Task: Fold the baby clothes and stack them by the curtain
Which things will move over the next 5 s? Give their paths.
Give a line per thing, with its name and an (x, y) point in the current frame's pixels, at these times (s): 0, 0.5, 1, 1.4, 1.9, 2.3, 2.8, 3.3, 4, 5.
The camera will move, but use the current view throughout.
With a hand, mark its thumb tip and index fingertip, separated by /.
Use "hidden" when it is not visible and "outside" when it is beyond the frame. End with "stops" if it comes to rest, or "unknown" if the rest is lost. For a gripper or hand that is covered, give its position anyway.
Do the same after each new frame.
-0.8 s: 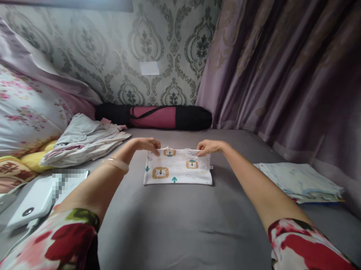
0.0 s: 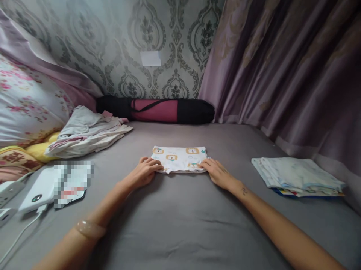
left hand: (153, 172)/(165, 171) (172, 155)/(175, 150) (179, 160)/(176, 151) (178, 156)/(177, 149) (175, 155)/(173, 149) (172, 156)/(170, 150) (162, 155)/(162, 150) (157, 150)/(159, 147) (147, 147)/(154, 145) (157, 156)/(152, 159)
right hand: (210, 171)/(200, 170) (188, 156)/(185, 149) unknown

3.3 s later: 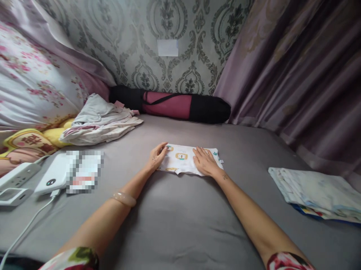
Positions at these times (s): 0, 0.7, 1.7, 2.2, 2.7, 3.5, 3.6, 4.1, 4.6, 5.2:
white lion-print baby garment: (190, 160) (190, 160) (189, 160) (189, 160) (230, 161) (350, 184) (352, 185) (328, 187) (332, 187) (320, 188)
left hand: (168, 147)/(169, 144) (158, 143)/(164, 142) (166, 153)/(162, 155) (170, 152)/(166, 153) (218, 140)/(211, 141) (332, 169)/(311, 169) (332, 170)/(310, 169) (306, 181)/(291, 180) (310, 192)/(290, 180) (254, 171)/(249, 165)
right hand: (194, 157)/(194, 149) (175, 154)/(177, 146) (221, 159)/(223, 164) (214, 164)/(214, 159) (255, 164)/(256, 160) outside outside outside unknown

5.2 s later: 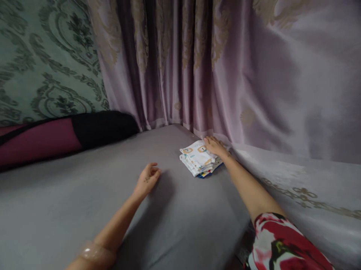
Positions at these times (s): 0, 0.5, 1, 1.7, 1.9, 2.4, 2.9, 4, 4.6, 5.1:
left hand: (161, 170)/(159, 165) (66, 204)/(65, 200) (46, 217)/(55, 208) (47, 212)/(52, 205) (46, 213)/(51, 206) outside outside outside unknown
right hand: (205, 139)/(206, 138) (199, 147)/(199, 143) (183, 158)/(181, 151) (158, 165)/(156, 158) (123, 186)/(122, 177) (69, 229)/(75, 210) (67, 230)/(73, 212) (67, 229)/(73, 211) (66, 230)/(69, 214) (56, 215)/(52, 201)

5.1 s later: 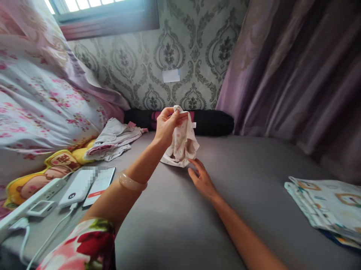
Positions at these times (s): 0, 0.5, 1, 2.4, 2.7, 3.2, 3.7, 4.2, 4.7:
cream long-sleeved baby shirt with small print: (182, 141) (192, 143) (203, 182) (198, 191) (199, 191) (198, 191) (198, 188) (198, 187) (194, 181)
right hand: (189, 170)/(187, 160) (216, 151)/(215, 146) (230, 157)/(226, 155) (214, 175)/(203, 171) (217, 173)/(210, 172) (214, 175)/(201, 171) (217, 172)/(212, 170) (216, 165)/(212, 159) (219, 162)/(216, 161)

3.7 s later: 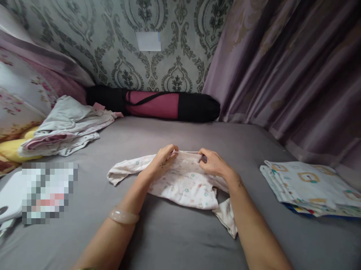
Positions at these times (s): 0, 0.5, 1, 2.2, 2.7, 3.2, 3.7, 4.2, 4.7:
cream long-sleeved baby shirt with small print: (183, 179) (183, 179) (178, 184) hidden (186, 149) (180, 146) hidden (176, 216) (177, 195)
left hand: (177, 154)/(178, 151) (176, 157)/(172, 154) (155, 146)/(156, 149) unknown
right hand: (203, 161)/(198, 159) (203, 154)/(199, 148) (208, 153)/(204, 151) unknown

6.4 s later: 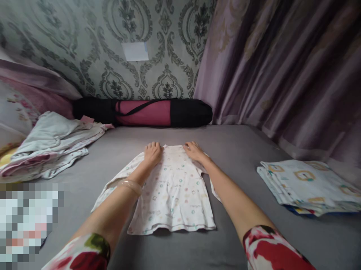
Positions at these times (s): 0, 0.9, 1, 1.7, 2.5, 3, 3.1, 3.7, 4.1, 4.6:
left hand: (162, 148)/(159, 148) (198, 158)/(200, 156) (198, 158)/(200, 156) (199, 159)/(201, 153) (204, 163)/(202, 154) (199, 164)/(202, 154) (201, 163)/(202, 154) (203, 163)/(203, 155) (213, 189)/(209, 180) (213, 225)/(210, 229)
right hand: (185, 146)/(185, 144) (225, 189)/(227, 189) (225, 188)/(226, 187) (237, 174)/(238, 175) (249, 167)/(245, 165) (197, 160)/(200, 152) (200, 161)/(204, 154) (232, 168)/(237, 161) (230, 168)/(229, 160) (207, 173)/(204, 172)

